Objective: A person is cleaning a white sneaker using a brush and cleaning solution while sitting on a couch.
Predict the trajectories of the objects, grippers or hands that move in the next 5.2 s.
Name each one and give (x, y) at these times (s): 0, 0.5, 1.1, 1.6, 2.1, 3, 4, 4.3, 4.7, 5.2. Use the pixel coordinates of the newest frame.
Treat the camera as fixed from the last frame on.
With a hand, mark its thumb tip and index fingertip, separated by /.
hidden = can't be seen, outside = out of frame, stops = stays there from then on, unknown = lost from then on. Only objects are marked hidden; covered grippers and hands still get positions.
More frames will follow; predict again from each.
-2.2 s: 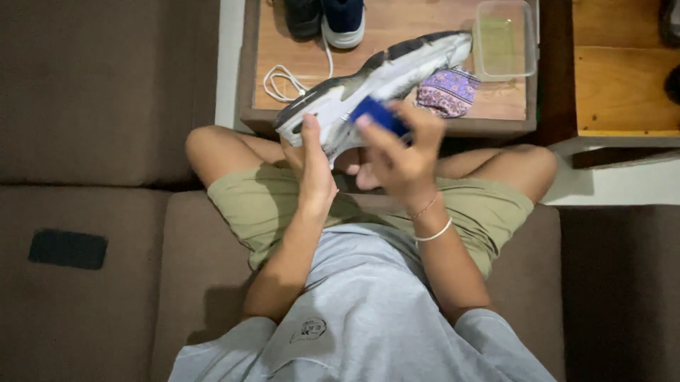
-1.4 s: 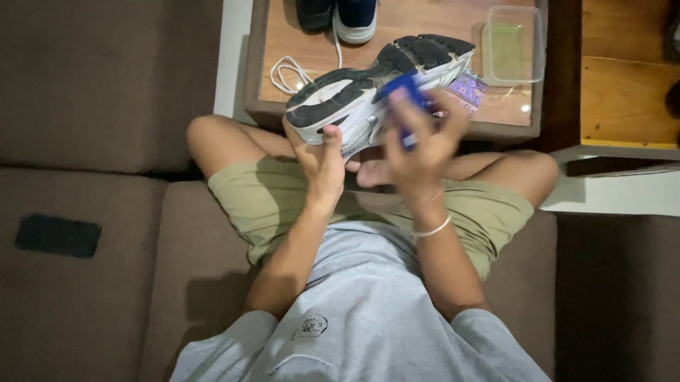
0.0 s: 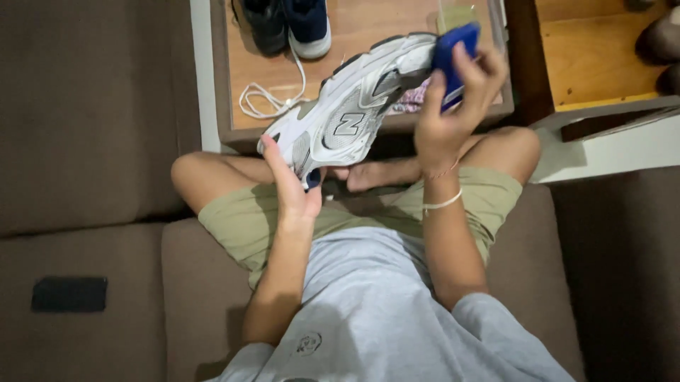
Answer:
white New Balance sneaker: (348, 108) (355, 100) (363, 68) (362, 49) (362, 49) (362, 49) (362, 101) (353, 112) (355, 127) (351, 132)
blue scrub brush: (455, 64) (401, 84) (379, 30) (394, 11) (464, 16) (463, 9) (377, 115) (441, 69) (444, 78) (411, 79)
left hand: (262, 139)/(301, 113) (278, 133)/(312, 115) (325, 100)/(351, 102) (321, 125)/(331, 130) (237, 169)/(230, 166) (363, 130)/(321, 83) (328, 143)/(298, 133) (313, 154)/(284, 145) (326, 177)/(303, 171) (325, 188)/(310, 198)
right hand: (444, 69)/(458, 49) (390, 97)/(395, 79) (372, 43)/(366, 23) (384, 21)/outside (459, 20)/(472, 1) (457, 16)/outside (369, 135)/(352, 115) (426, 77)/(432, 45) (435, 81)/(440, 56) (402, 95)/(399, 64)

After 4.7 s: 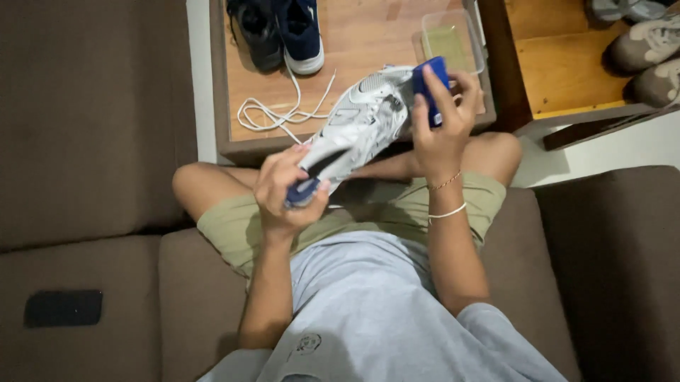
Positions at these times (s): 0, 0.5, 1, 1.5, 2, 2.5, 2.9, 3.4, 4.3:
white New Balance sneaker: (351, 133) (347, 136) (356, 132) (359, 122) (352, 126) (358, 121) (371, 124) (356, 125) (358, 125)
blue scrub brush: (431, 89) (402, 90) (412, 122) (411, 136) (388, 146) (420, 113) (461, 64) (433, 80) (439, 73)
left hand: (324, 181)/(303, 175) (324, 189)/(310, 200) (305, 178)/(287, 181) (301, 166)/(287, 166) (302, 170)/(288, 171) (308, 161)/(292, 162) (316, 160)/(303, 160) (312, 159)/(300, 166) (313, 161)/(300, 170)
right hand: (423, 92)/(427, 69) (394, 104)/(390, 76) (397, 131)/(403, 109) (393, 148)/(403, 126) (371, 153)/(379, 130) (404, 122)/(418, 95) (454, 68)/(464, 41) (420, 88)/(424, 58) (426, 85)/(430, 53)

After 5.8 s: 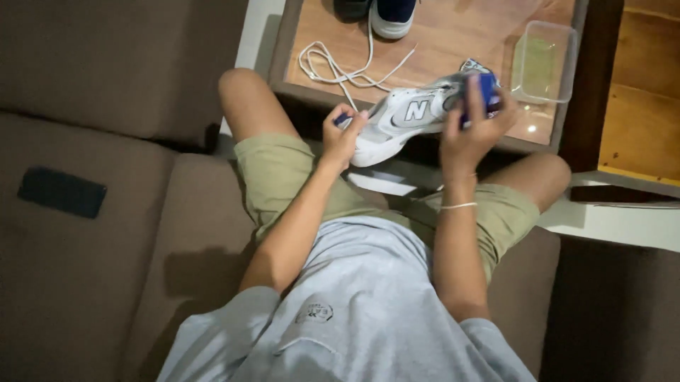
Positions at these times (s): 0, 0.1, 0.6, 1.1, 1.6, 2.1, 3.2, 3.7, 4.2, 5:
white New Balance sneaker: (412, 112) (413, 111) (404, 109) (398, 106) (402, 111) (400, 109) (419, 124) (434, 127) (433, 123) (431, 113)
blue scrub brush: (478, 98) (473, 100) (452, 105) (429, 103) (408, 115) (428, 104) (458, 110) (553, 112) (533, 109) (434, 133)
left hand: (365, 113)/(355, 120) (365, 113)/(357, 118) (358, 110)/(351, 114) (359, 111)/(352, 114) (360, 115)/(352, 118) (354, 115)/(348, 120) (397, 160)/(374, 171) (360, 124)/(329, 141) (388, 148)/(367, 122) (384, 140)/(374, 106)
right hand: (462, 106)/(470, 78) (457, 112)/(465, 82) (440, 116)/(444, 91) (417, 112)/(414, 91) (403, 127)/(394, 108) (416, 118)/(414, 95) (437, 120)/(445, 91) (556, 119)/(581, 93) (526, 118)/(554, 91) (423, 148)/(421, 127)

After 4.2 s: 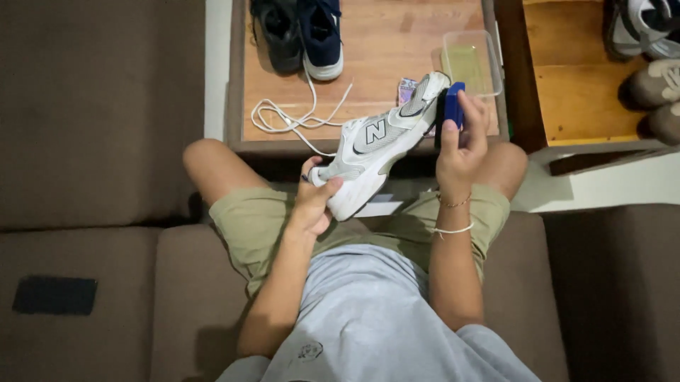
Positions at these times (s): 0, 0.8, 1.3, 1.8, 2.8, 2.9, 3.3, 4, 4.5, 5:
white New Balance sneaker: (380, 143) (376, 135) (370, 136) (366, 130) (355, 120) (352, 119) (366, 128) (358, 122) (377, 125) (363, 110)
blue scrub brush: (452, 112) (375, 154) (359, 163) (424, 126) (365, 166) (353, 181) (364, 168) (465, 58) (484, 35) (398, 134)
left hand: (346, 176)/(323, 157) (340, 170)/(324, 142) (338, 172)/(325, 149) (348, 186)/(331, 152) (327, 156)/(316, 143) (325, 154)/(314, 141) (328, 158)/(320, 146) (316, 159)/(302, 166) (333, 157)/(322, 162) (325, 149)/(320, 164)
right hand: (448, 121)/(463, 93) (372, 169)/(360, 152) (352, 181)/(343, 167) (414, 136)/(417, 109) (355, 178)/(350, 159) (348, 193)/(336, 179) (360, 181)/(347, 167) (460, 65)/(463, 48) (478, 40)/(488, 20) (388, 146)/(381, 124)

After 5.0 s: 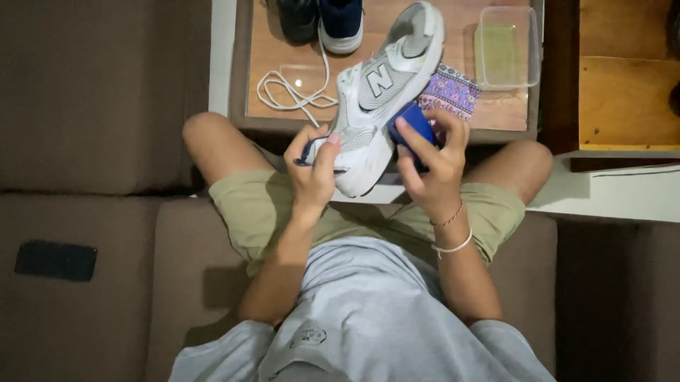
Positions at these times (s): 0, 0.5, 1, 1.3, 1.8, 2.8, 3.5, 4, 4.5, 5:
white New Balance sneaker: (378, 98) (373, 85) (392, 121) (407, 94) (430, 39) (338, 43) (349, 108) (344, 109) (361, 104) (372, 96)
blue scrub brush: (415, 133) (371, 196) (450, 119) (451, 116) (452, 74) (382, 40) (399, 83) (392, 99) (390, 105) (425, 86)
left hand: (333, 139)/(326, 154) (333, 134)/(324, 139) (391, 144)/(371, 101) (414, 113)/(392, 96) (429, 39)/(398, 48) (349, 71)/outside (326, 105)/(306, 105) (297, 104)/(284, 113) (322, 116)/(330, 115) (312, 120)/(336, 118)
right hand: (403, 144)/(397, 121) (360, 211)/(352, 195) (444, 127)/(463, 93) (439, 118)/(435, 95) (436, 78)/(446, 44) (371, 50)/(385, 17) (385, 89)/(395, 62) (376, 105)/(383, 80) (373, 117)/(374, 92) (407, 95)/(415, 73)

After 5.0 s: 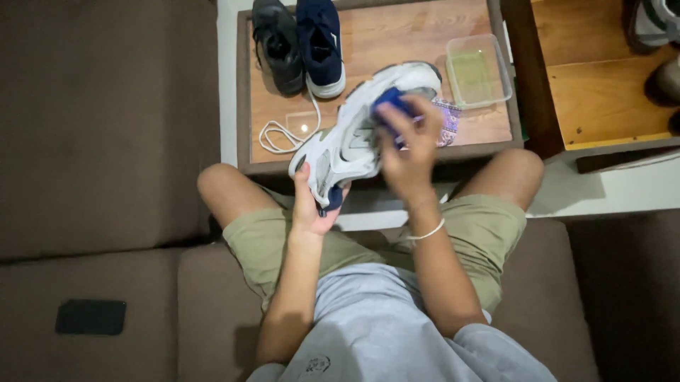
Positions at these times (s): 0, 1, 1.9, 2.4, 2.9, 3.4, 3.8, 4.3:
white New Balance sneaker: (356, 129) (350, 141) (346, 138) (343, 135) (348, 123) (339, 147) (333, 160) (360, 165)
blue scrub brush: (393, 115) (391, 115) (484, 54) (444, 73) (319, 160) (343, 154) (367, 151) (466, 125)
left hand: (304, 158)/(328, 153) (303, 176)/(323, 166) (341, 187)/(325, 144) (327, 184)/(311, 131) (338, 165)/(311, 131) (340, 198)/(302, 153) (323, 228)/(283, 167) (331, 222)/(302, 152)
right hand: (380, 125)/(380, 106) (381, 127)/(387, 104) (477, 61)/(487, 42) (439, 82)/(451, 57) (315, 175)/(303, 161) (340, 170)/(324, 154) (360, 168)/(344, 150) (484, 116)/(489, 86)

